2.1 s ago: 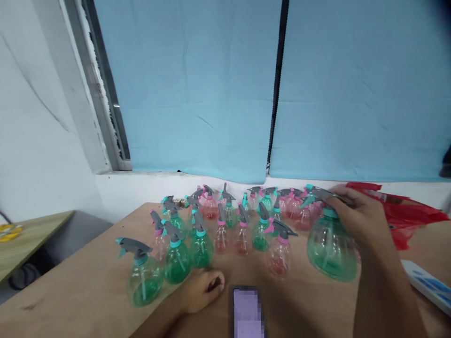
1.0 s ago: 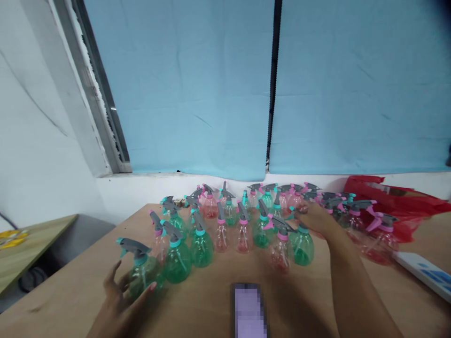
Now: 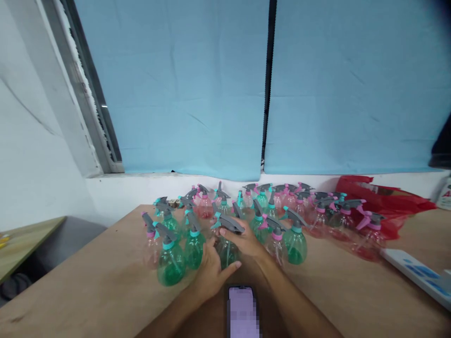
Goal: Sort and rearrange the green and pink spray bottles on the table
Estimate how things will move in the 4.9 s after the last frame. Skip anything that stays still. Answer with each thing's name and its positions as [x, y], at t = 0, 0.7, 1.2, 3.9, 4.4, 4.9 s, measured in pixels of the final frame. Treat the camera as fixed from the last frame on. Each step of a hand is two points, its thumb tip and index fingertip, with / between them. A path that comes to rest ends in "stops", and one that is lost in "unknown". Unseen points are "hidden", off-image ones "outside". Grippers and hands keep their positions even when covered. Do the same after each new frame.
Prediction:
green spray bottle: [228, 246] [237, 256] [237, 257] [132, 296] [134, 291] [134, 291]
green spray bottle: [171, 260] [171, 260] [171, 260] [171, 260] [165, 267] [192, 251]
left hand: [234, 261]/[219, 235] [222, 258]/[219, 275] [228, 267]/[212, 280] [230, 279]/[222, 291] unknown
right hand: [220, 231]/[216, 223] [230, 242]/[225, 240] [232, 242]/[222, 234] [116, 272]/[126, 259] [159, 240]/[164, 236] [197, 204]/[195, 195]

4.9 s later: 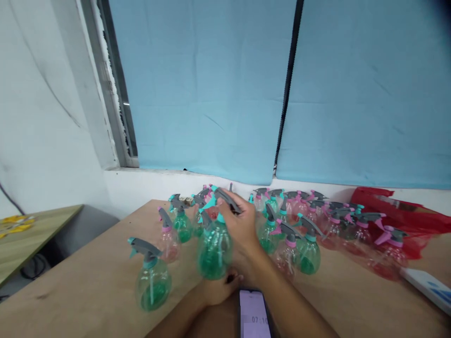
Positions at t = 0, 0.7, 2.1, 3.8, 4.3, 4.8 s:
green spray bottle: [215, 246] [247, 256] [250, 264] [186, 255] [185, 260] [185, 259]
green spray bottle: [206, 235] [206, 235] [206, 235] [206, 235] [206, 235] [204, 245]
right hand: [221, 201]/[217, 193] [244, 235]/[241, 226] [247, 245]/[240, 242] [193, 222]/[193, 228] [179, 236]/[183, 236] [204, 218]/[205, 206]

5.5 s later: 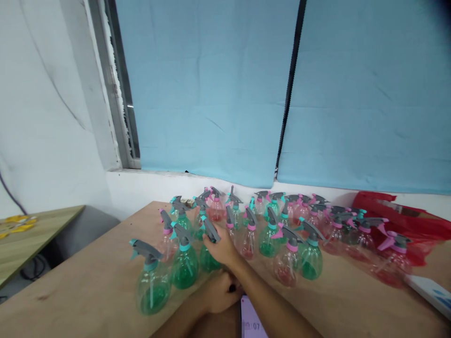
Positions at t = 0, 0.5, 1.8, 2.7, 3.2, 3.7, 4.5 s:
green spray bottle: [210, 252] [240, 249] [253, 261] [253, 261] [251, 259] [214, 239] [205, 249]
left hand: [238, 292]/[241, 297] [238, 285]/[232, 298] [237, 283]/[232, 296] [239, 283]/[233, 297] [239, 284]/[232, 297] [242, 285]/[242, 295] [240, 287]/[249, 281]
right hand: [205, 237]/[204, 236] [233, 235]/[225, 230] [250, 243]/[241, 240] [249, 242]/[240, 237] [245, 239]/[238, 230] [208, 217]/[210, 216] [196, 231]/[202, 219]

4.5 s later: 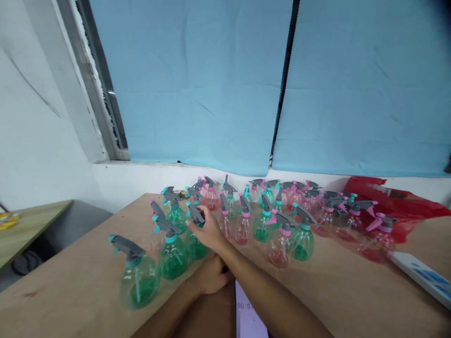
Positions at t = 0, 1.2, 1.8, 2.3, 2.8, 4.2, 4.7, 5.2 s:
pink spray bottle: [225, 223] hidden [245, 249] [244, 249] [244, 249] [238, 238] [218, 231] [217, 228]
left hand: [233, 273]/[241, 267] [232, 273]/[226, 285] stops

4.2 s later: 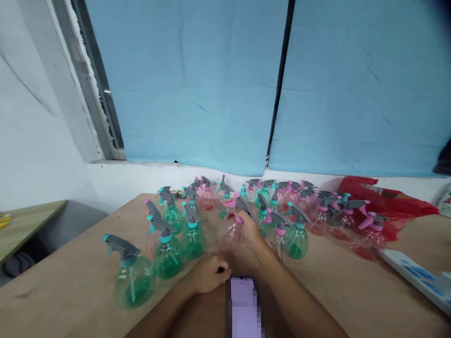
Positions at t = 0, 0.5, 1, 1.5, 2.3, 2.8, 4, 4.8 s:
pink spray bottle: [234, 237] [214, 230] stops
pink spray bottle: [241, 218] [241, 218] [241, 218] [241, 224] [236, 231] [238, 236] [243, 246] [243, 247]
right hand: [234, 213]/[231, 212] [206, 209]/[205, 205] [216, 206]/[217, 195] [239, 210]/[238, 196] [232, 212]/[234, 202] [234, 217]/[232, 216] [238, 229]/[231, 225] [238, 231]/[233, 230]

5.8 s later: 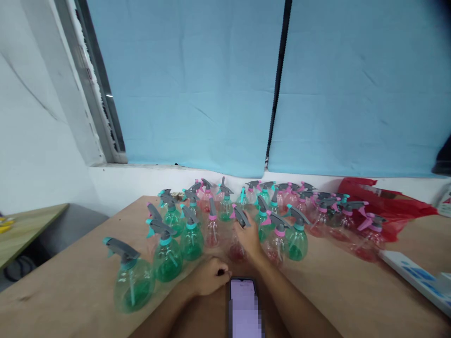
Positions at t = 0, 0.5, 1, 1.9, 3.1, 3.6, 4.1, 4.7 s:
pink spray bottle: [239, 240] [235, 232] [231, 228] stops
pink spray bottle: [277, 246] [277, 246] [277, 246] [275, 246] [244, 244] stops
right hand: [235, 223]/[235, 217] [232, 222]/[232, 214] [229, 227]/[233, 213] [275, 223]/[270, 213] [237, 228]/[230, 222] [237, 230]/[229, 225] unknown

